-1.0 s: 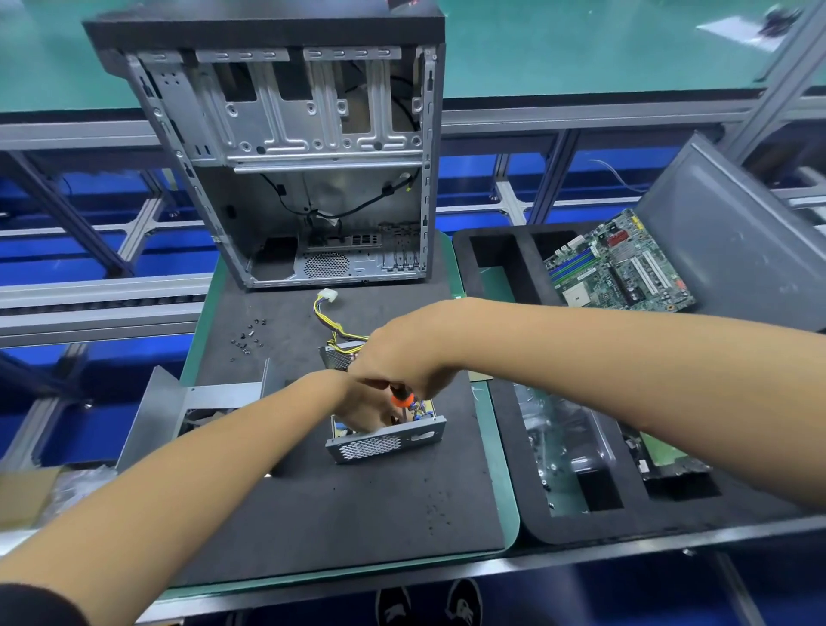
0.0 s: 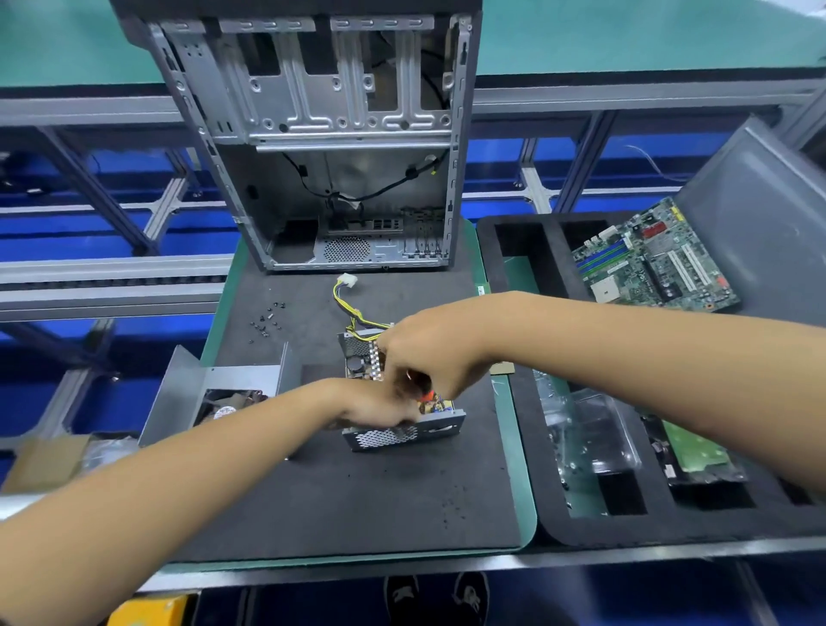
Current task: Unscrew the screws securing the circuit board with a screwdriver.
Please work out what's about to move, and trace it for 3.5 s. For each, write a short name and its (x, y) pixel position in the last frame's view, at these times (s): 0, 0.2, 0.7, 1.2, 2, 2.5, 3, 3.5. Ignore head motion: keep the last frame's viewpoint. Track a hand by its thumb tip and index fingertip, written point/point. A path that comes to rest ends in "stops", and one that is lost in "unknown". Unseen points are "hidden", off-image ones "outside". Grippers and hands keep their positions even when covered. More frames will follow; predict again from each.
left hand: (414, 420)/(410, 416) (425, 438)/(408, 440) (427, 447)/(408, 430) (415, 446)/(411, 430) (414, 448)/(410, 440) (411, 444)/(417, 434) (398, 444)/(404, 439) (387, 394)/(397, 405)
right hand: (426, 382)/(416, 387) (404, 358)/(417, 354) (440, 361)/(418, 372) (428, 362)/(417, 363) (403, 368)/(417, 354) (432, 375)/(409, 391) (428, 374)/(417, 367) (407, 370)/(422, 369)

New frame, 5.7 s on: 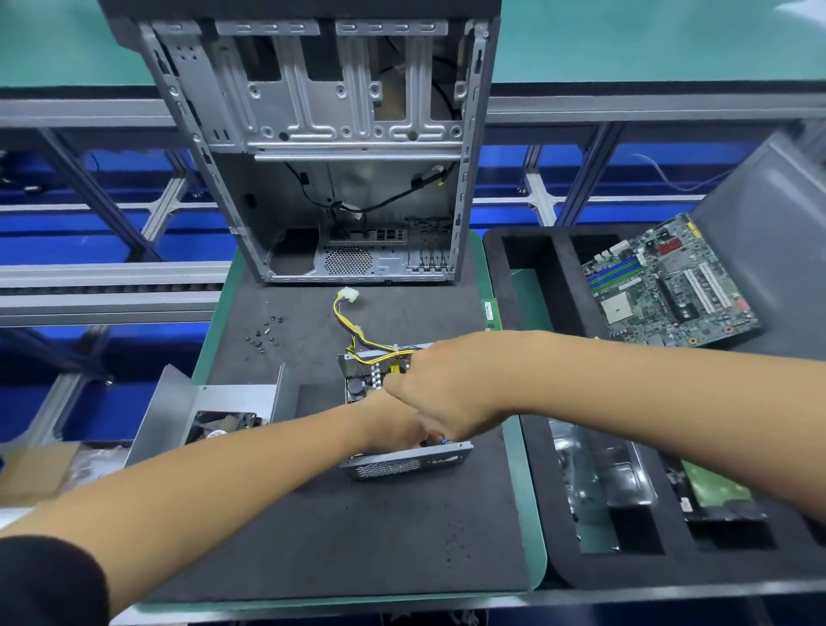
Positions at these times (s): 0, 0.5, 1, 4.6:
orange and black screwdriver: hidden hidden (431, 416) (438, 401)

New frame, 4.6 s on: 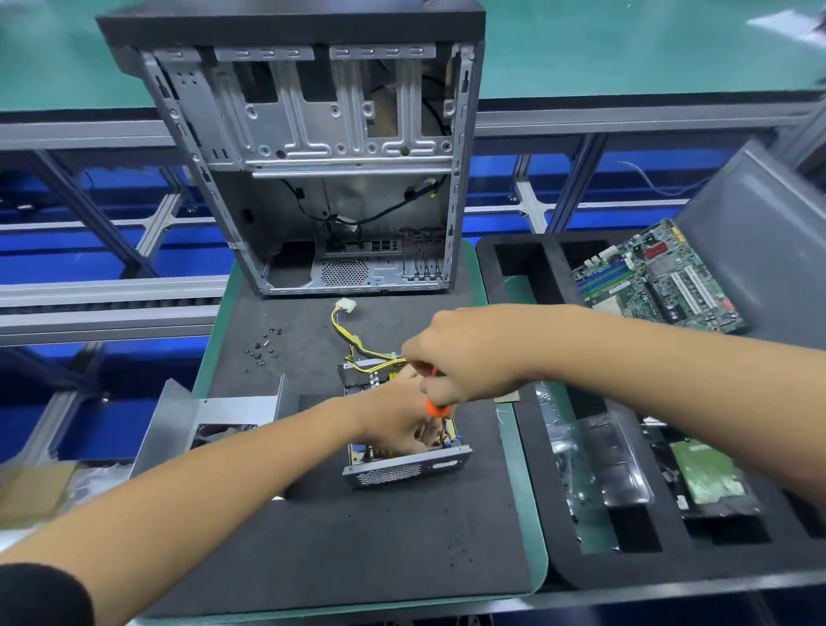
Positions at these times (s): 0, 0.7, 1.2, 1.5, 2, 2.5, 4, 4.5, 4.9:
orange and black screwdriver: (436, 405) (407, 304) (326, 292) (303, 297) (298, 302) (414, 302) (473, 427) stops
left hand: (425, 437)/(426, 431) (318, 321)/(315, 321) (245, 324)/(261, 325) (225, 339)/(241, 341) (231, 342)/(245, 347) (299, 301)/(313, 302) (332, 363)/(356, 354) (321, 364)/(339, 352) (323, 368)/(342, 357)
right hand: (425, 385)/(432, 375) (416, 302)/(439, 297) (345, 305)/(361, 299) (322, 311)/(335, 305) (318, 316)/(329, 312) (420, 301)/(430, 304) (411, 391)/(407, 388) (407, 391)/(411, 391) (405, 375)/(415, 376)

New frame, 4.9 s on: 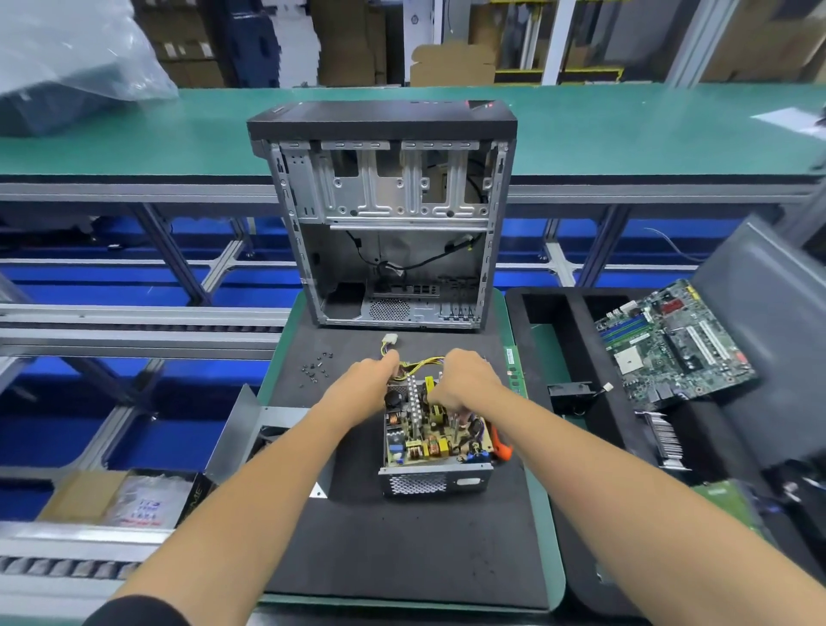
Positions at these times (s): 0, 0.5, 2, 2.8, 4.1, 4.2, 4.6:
yellow power supply circuit board with wires: (434, 423) (425, 421) (429, 421) (427, 417) (441, 409) (443, 403) (450, 392)
metal power supply base with vent grille: (436, 476) (430, 475) (433, 476) (434, 475) (448, 469) (449, 468) (453, 463)
left hand: (371, 383)/(388, 375) (362, 386)/(377, 388) (416, 378)/(426, 393) (412, 378)/(423, 390) (430, 359)/(417, 383) (429, 356)/(414, 376) (432, 342)/(415, 364)
right hand: (441, 392)/(449, 393) (438, 392)/(444, 386) (446, 398)/(458, 398) (479, 460)/(485, 461) (494, 448)/(499, 444) (496, 446)/(500, 444) (497, 436)/(506, 430)

